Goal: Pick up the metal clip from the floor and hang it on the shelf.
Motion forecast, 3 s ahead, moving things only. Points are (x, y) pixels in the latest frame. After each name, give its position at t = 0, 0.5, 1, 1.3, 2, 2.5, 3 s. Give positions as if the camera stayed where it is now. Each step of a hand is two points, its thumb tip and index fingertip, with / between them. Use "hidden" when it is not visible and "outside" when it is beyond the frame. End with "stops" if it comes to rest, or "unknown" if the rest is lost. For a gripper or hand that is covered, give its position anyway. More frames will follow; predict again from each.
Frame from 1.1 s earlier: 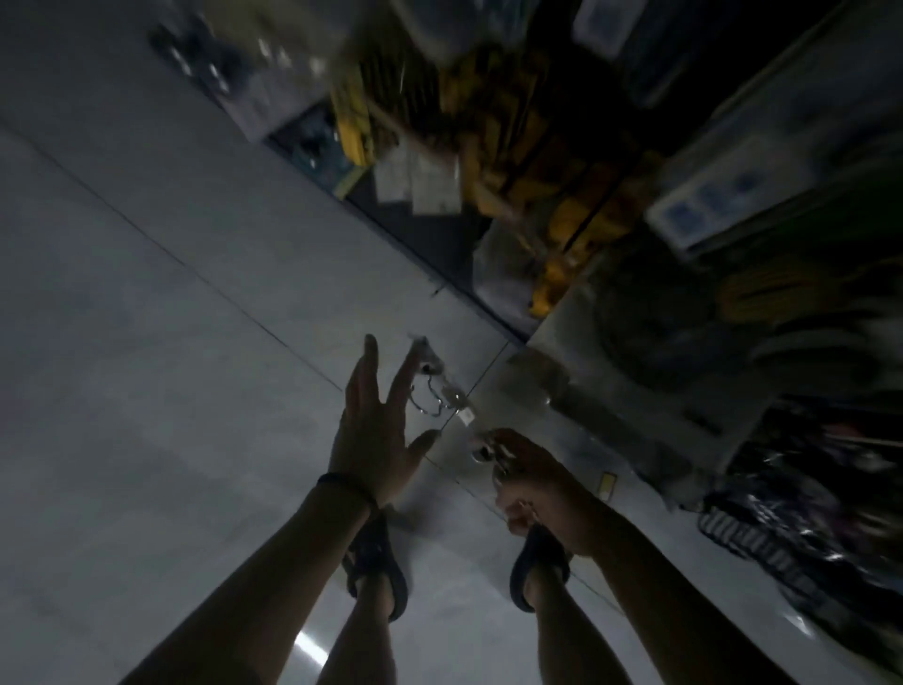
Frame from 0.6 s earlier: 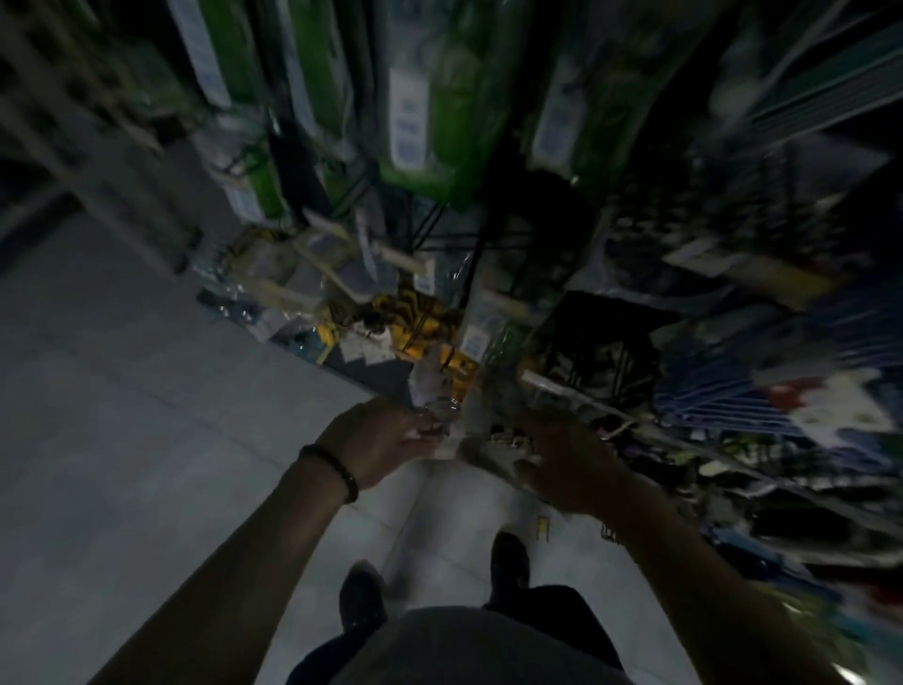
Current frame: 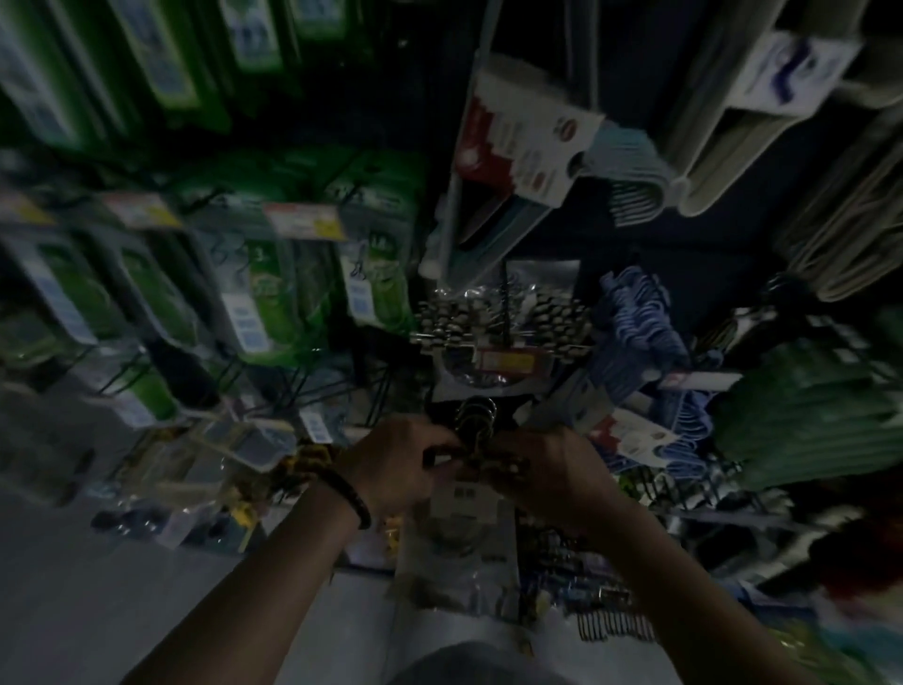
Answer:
metal clip hanger pack: (473, 463) (499, 434) (503, 430) (500, 423) (501, 360) (497, 328) (493, 327)
price tag holder with yellow label: (508, 363) (508, 363) (505, 360) (510, 346) (512, 339) (493, 370) (493, 370)
left hand: (462, 459)/(464, 447) (465, 343)/(468, 332) (488, 384)/(497, 340) (490, 338)/(498, 337) (491, 329)/(494, 332) (460, 370)/(459, 312) (470, 367)/(459, 323)
right hand: (488, 469)/(490, 453) (538, 441)/(544, 418) (548, 441)/(553, 431) (537, 435)/(545, 425) (535, 381)/(538, 358) (536, 332)/(541, 295) (515, 331)/(514, 312)

